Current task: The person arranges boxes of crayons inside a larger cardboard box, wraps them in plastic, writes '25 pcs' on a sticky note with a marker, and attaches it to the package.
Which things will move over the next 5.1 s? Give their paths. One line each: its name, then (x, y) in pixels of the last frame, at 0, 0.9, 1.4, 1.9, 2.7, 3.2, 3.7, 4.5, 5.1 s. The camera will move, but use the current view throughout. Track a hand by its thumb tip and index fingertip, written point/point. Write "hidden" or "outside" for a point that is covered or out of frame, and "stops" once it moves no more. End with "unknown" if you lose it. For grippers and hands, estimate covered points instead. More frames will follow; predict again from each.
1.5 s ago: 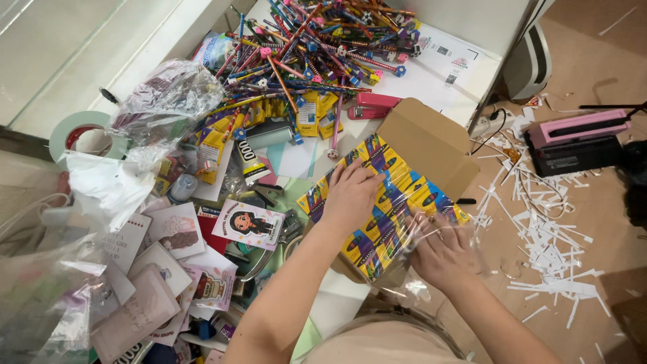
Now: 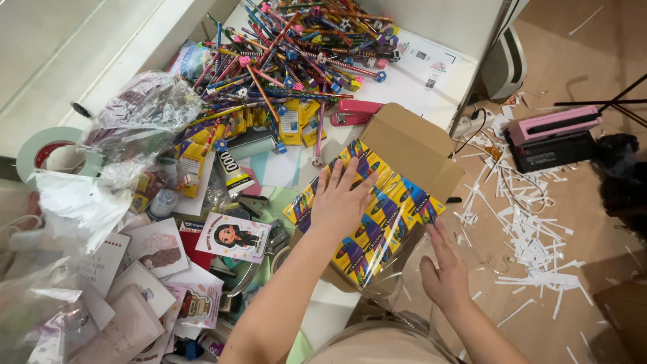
clear plastic bag: (404, 265) (413, 250) (401, 265) (417, 249) (407, 257) (415, 262) (412, 279) (410, 282) (418, 266)
single yellow crayon box: (289, 122) (289, 122) (289, 122) (289, 122) (289, 122) (289, 122) (292, 119) (473, 295) (392, 270)
left hand: (371, 195)/(376, 173) (477, 257)/(471, 258) (416, 219)/(417, 189) (427, 257)/(422, 213) (402, 267)/(396, 217) (380, 227)/(392, 223) (302, 132)/(288, 124) (438, 329)/(446, 294) (416, 307)/(421, 306)
right hand: (430, 259)/(431, 228) (419, 274)/(419, 262) (419, 259)/(427, 217) (407, 275)/(412, 250) (404, 291)/(391, 268) (407, 292)/(396, 276) (429, 318)/(418, 301) (464, 315)/(458, 303) (409, 300)/(408, 296)

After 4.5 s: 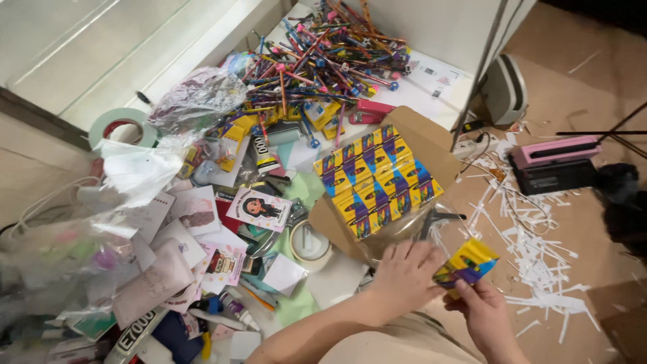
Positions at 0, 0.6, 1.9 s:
single yellow crayon box: (466, 265) (395, 228) hidden
left hand: (432, 277)/(440, 247) (413, 257)/(418, 255) (372, 206)/(372, 183)
right hand: (458, 285)/(453, 276) (408, 264)/(408, 259) (397, 223)/(393, 206)

